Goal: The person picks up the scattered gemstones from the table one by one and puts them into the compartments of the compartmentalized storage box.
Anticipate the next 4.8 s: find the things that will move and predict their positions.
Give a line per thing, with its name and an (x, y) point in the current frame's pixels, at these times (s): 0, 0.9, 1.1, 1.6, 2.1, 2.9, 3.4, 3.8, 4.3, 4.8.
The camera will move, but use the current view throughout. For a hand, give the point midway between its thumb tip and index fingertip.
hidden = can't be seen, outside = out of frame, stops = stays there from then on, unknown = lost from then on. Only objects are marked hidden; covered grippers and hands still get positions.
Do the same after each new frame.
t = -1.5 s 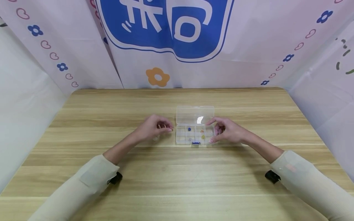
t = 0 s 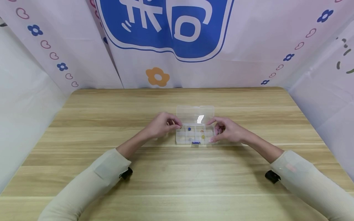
small pale gemstone: (155, 139) (155, 139) (155, 139) (155, 139) (155, 139) (156, 138) (158, 137) (162, 135) (165, 133) (169, 133)
left hand: (176, 128) (164, 128) (160, 130) (154, 136) (152, 139) (152, 138) (153, 136) (157, 134) (160, 132) (165, 132)

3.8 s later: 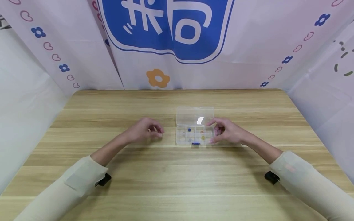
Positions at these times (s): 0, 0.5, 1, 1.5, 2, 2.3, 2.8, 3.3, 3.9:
small pale gemstone: (162, 136) (166, 134) (170, 134) (172, 134) (175, 134) (177, 134) (181, 133) (182, 138) (182, 138)
left hand: (157, 135) (161, 133) (165, 133) (168, 134) (171, 133) (172, 133) (175, 133) (176, 133) (165, 132)

